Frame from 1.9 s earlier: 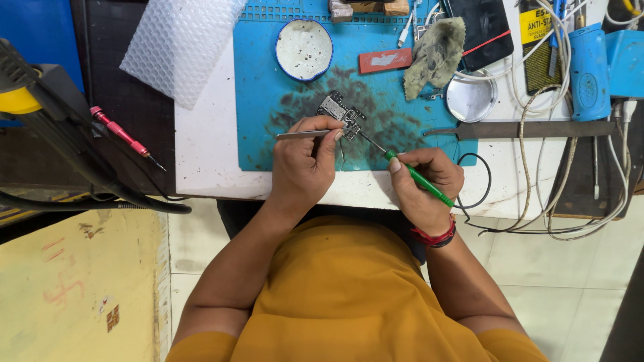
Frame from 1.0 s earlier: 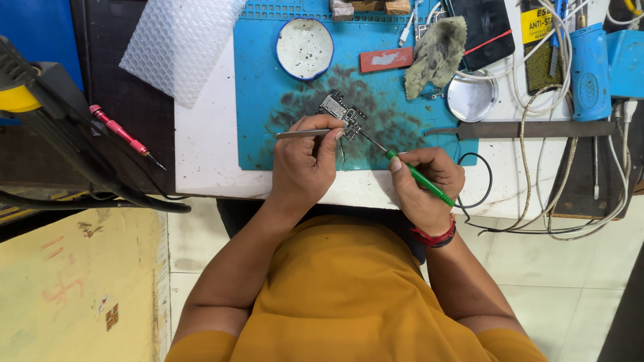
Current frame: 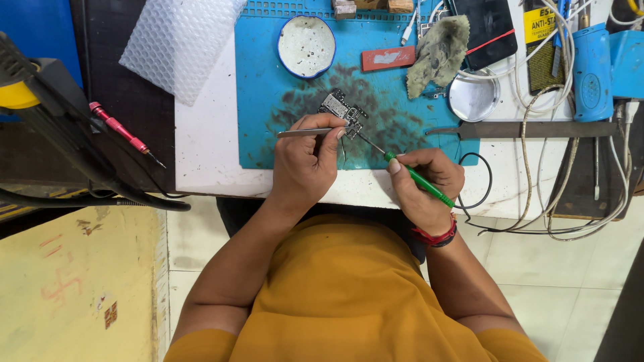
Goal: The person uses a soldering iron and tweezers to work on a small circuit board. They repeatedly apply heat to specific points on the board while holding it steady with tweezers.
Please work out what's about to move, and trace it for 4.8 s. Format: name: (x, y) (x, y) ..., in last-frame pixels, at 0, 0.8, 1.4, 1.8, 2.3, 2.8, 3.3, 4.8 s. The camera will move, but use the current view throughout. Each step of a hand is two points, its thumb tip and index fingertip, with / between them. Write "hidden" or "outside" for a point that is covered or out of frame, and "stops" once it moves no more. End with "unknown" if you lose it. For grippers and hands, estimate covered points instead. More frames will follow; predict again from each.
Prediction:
green-handled soldering iron: (404, 168) (403, 170) (403, 171) (402, 172) (402, 171) (406, 168) (406, 166) (383, 139)
metal tweezers: (311, 132) (311, 133) (311, 133) (311, 133) (311, 133) (311, 132) (311, 132) (269, 135)
small circuit board: (343, 112) (344, 112) (344, 112) (343, 112) (343, 112) (344, 112) (344, 112) (344, 126)
left hand: (340, 129)/(339, 127) (340, 129)/(340, 127) (341, 129)/(339, 126) (340, 130)/(340, 127) (341, 130)/(339, 126) (341, 129)/(340, 126) (341, 129)/(340, 127) (293, 127)/(292, 115)
right hand: (395, 161)/(403, 160) (392, 165)/(401, 165) (391, 167)/(400, 166) (390, 167)/(398, 167) (391, 167)/(399, 166) (397, 162)/(404, 160) (399, 159)/(405, 157) (354, 160)/(367, 135)

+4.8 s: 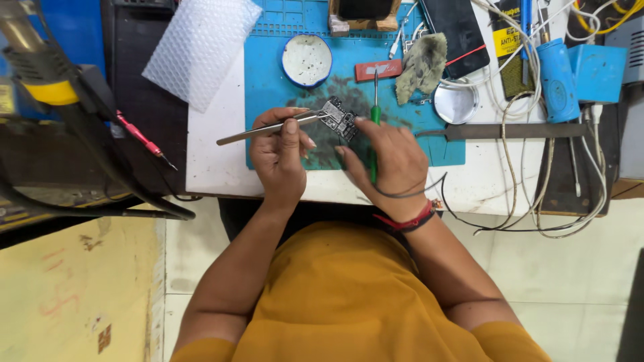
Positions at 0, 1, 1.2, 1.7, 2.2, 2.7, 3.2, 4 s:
green-handled soldering iron: (374, 129) (415, 164) (405, 156) (400, 158) stops
metal tweezers: (272, 129) (318, 129) stops
left hand: (293, 121)/(292, 111) (343, 126)/(341, 119) stops
right hand: (348, 150)/(360, 125) (405, 155)/(413, 148) (396, 151)/(404, 147) (388, 150)/(397, 149) stops

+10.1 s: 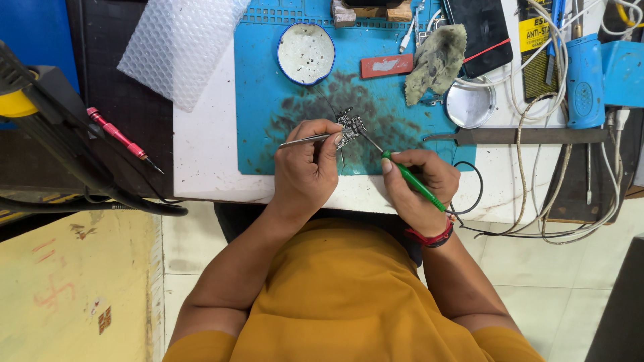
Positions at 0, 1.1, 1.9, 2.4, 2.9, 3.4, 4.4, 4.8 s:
green-handled soldering iron: (401, 168) (377, 126) (404, 174) stops
metal tweezers: (313, 139) (273, 135) (311, 135) stops
left hand: (337, 133)/(336, 127) (302, 128)/(300, 119) (337, 129)/(335, 126) stops
right hand: (387, 162)/(396, 157) (353, 139)/(360, 117) (393, 165)/(403, 161) (390, 167)/(398, 164) stops

